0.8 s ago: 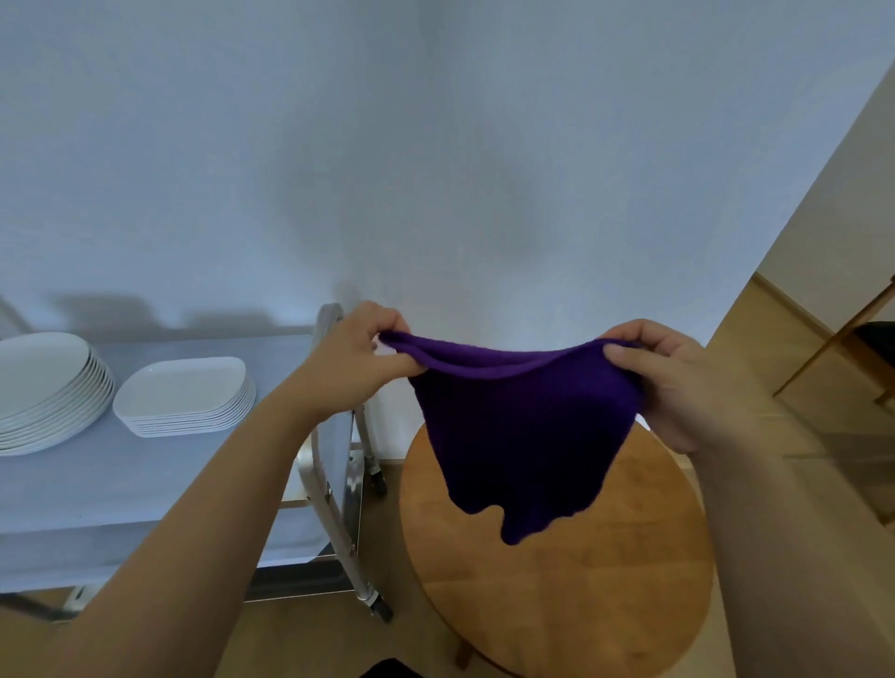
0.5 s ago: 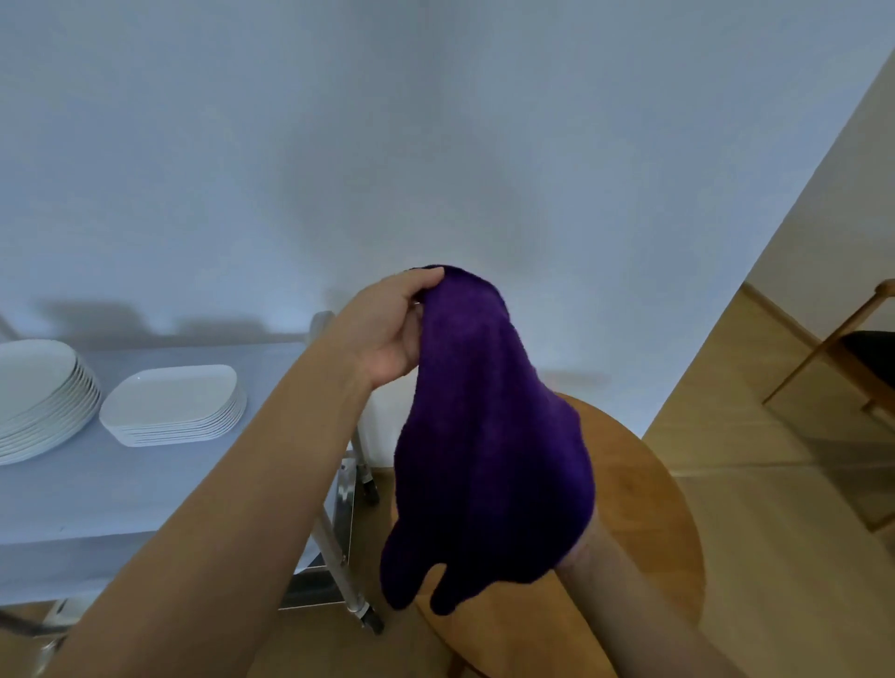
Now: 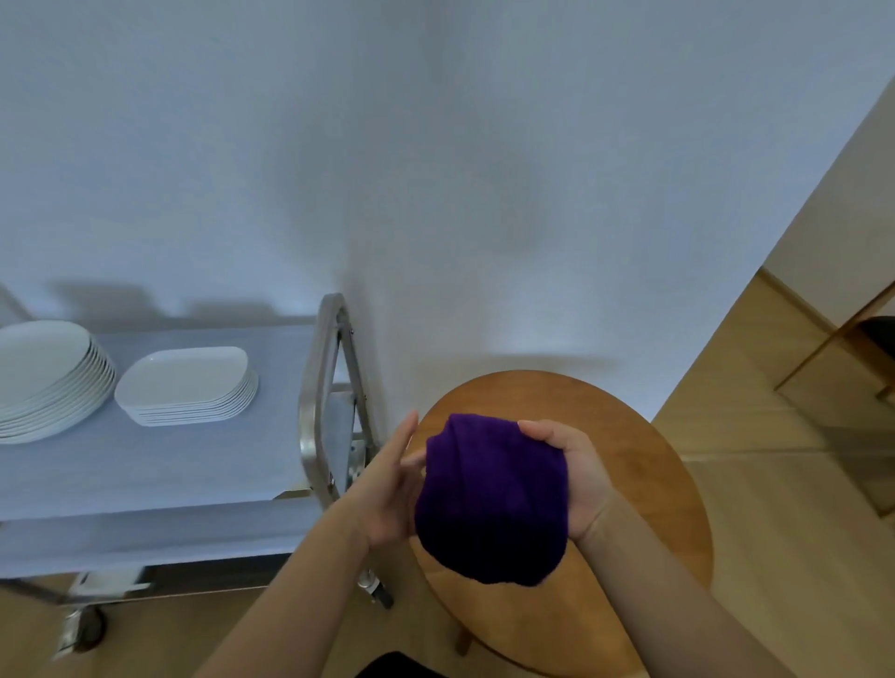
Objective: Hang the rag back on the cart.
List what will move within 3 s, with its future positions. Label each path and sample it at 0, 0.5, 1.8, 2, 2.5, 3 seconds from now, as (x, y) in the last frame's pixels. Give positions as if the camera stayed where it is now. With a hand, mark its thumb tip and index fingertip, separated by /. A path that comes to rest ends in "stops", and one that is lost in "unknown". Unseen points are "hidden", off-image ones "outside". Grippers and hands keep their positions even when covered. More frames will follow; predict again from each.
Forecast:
purple rag: (492, 498) (448, 449) (304, 357) (290, 343) (339, 377) (342, 376)
left hand: (421, 413)/(465, 450) (374, 409)/(369, 367) (229, 302)/(228, 303) (219, 297)/(218, 297) (302, 336)/(297, 345) (308, 355)/(323, 371)
right hand: (512, 432)/(487, 437) (499, 410)/(494, 414) (362, 306)/(362, 307) (343, 303)/(338, 305) (358, 337)/(386, 341) (362, 344)/(356, 353)

